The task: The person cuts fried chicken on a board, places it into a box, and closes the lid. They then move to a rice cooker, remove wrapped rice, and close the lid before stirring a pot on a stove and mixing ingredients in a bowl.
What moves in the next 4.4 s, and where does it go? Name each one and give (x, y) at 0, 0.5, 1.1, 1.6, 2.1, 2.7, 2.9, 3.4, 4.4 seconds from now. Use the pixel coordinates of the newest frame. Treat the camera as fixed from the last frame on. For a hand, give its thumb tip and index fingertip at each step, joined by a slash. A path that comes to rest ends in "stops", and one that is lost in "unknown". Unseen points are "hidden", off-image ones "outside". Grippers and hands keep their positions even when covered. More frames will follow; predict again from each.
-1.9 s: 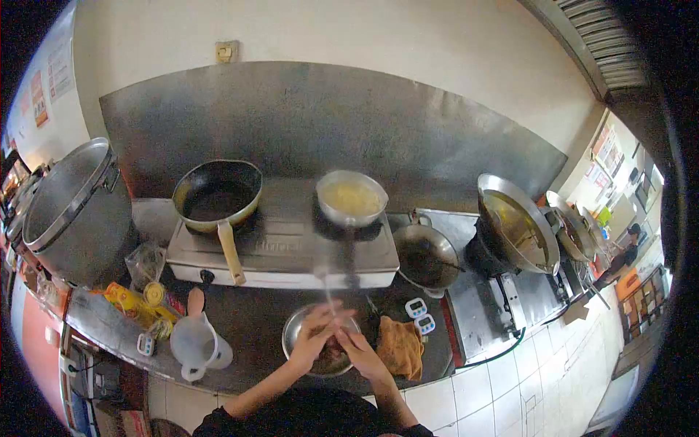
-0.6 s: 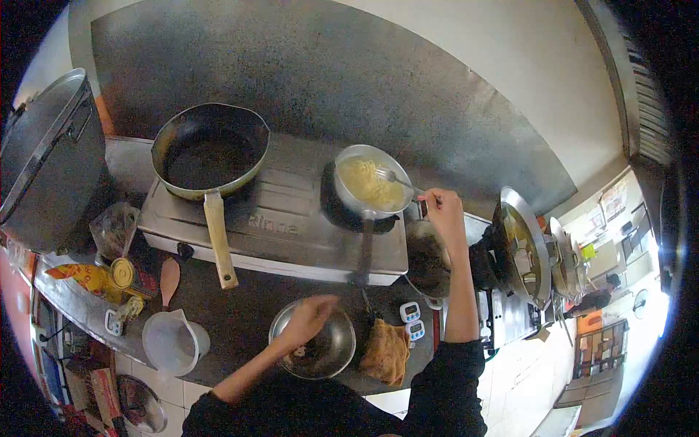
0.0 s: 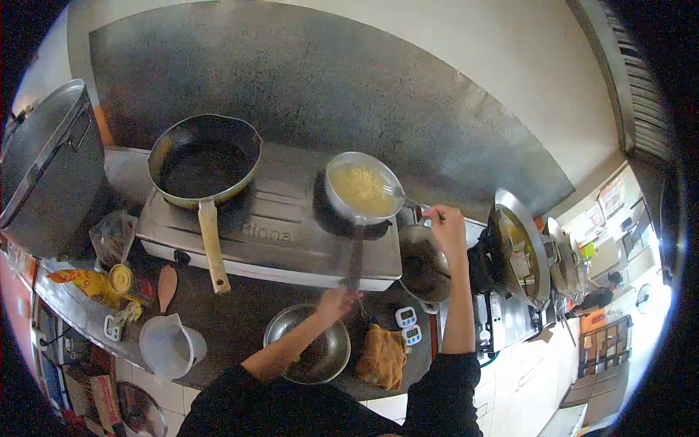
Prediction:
metal fork: (407, 200) (386, 181) (385, 201) (377, 188) (373, 205) (397, 202) (396, 210) (388, 210) (390, 200)
left hand: (349, 287)/(354, 294) (258, 381)/(267, 377) (229, 366)/(230, 358) (228, 366)/(229, 358) (227, 369)/(228, 362) (260, 379)/(263, 372) (336, 295)/(338, 278) (366, 272)/(365, 275) (371, 275)/(365, 282)
right hand: (434, 211)/(430, 212) (403, 187)/(403, 188) (402, 198)/(405, 201) (388, 186)/(393, 189) (396, 201)/(397, 204) (416, 206)/(414, 207) (413, 207)/(416, 208) (400, 208)/(403, 208) (403, 201)/(402, 202)

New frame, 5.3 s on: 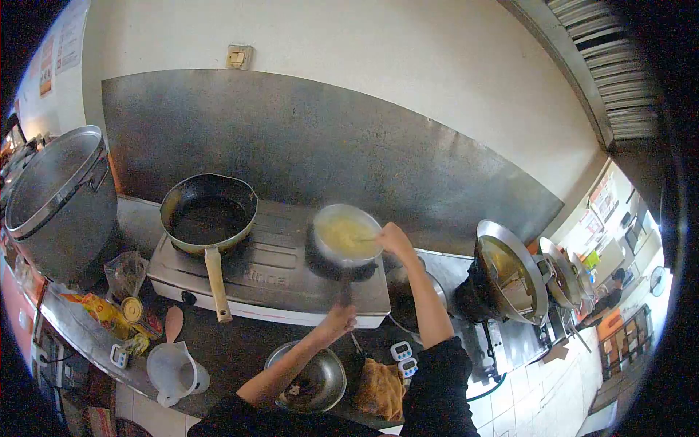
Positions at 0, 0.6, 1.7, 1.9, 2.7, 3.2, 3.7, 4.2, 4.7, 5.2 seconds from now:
metal fork: (369, 239) (368, 239) (367, 240) (371, 242) (384, 279) (401, 294) (408, 309) (413, 294) (386, 232) (374, 243)
left hand: (356, 307)/(350, 312) (355, 307)/(351, 313) (352, 309)/(354, 308) (357, 310)/(355, 312) (354, 304)/(354, 305) (328, 324)/(336, 329) (345, 325)/(352, 326) (343, 302)/(361, 308) (356, 304)/(357, 313) (356, 304)/(357, 311)
right hand: (378, 236)/(385, 238) (378, 234)/(385, 236) (375, 238)/(380, 238) (379, 240)/(385, 242) (387, 298)/(388, 294) (413, 320)/(406, 318) (418, 338)/(410, 336) (426, 318)/(421, 315) (400, 235)/(400, 235) (387, 238)/(385, 238)

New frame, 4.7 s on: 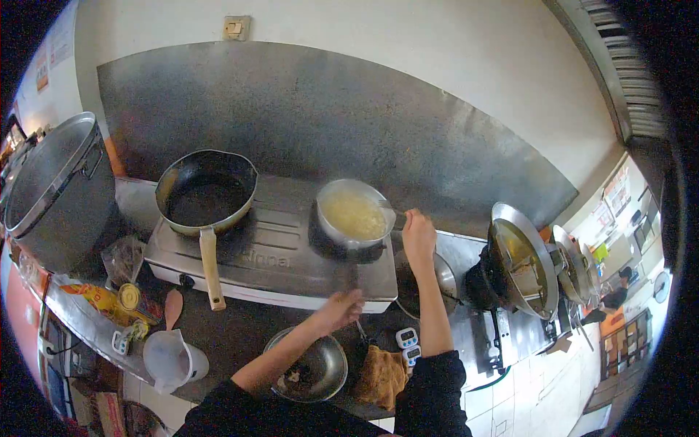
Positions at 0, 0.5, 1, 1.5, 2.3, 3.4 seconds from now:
metal fork: (395, 212) (382, 223) (368, 210) (382, 231) (361, 223) (371, 233)
right hand: (410, 216)/(410, 216) (396, 218)/(393, 218) (370, 204)/(369, 202) (395, 226)/(396, 226) (374, 227)/(368, 221) (388, 229)/(387, 228)

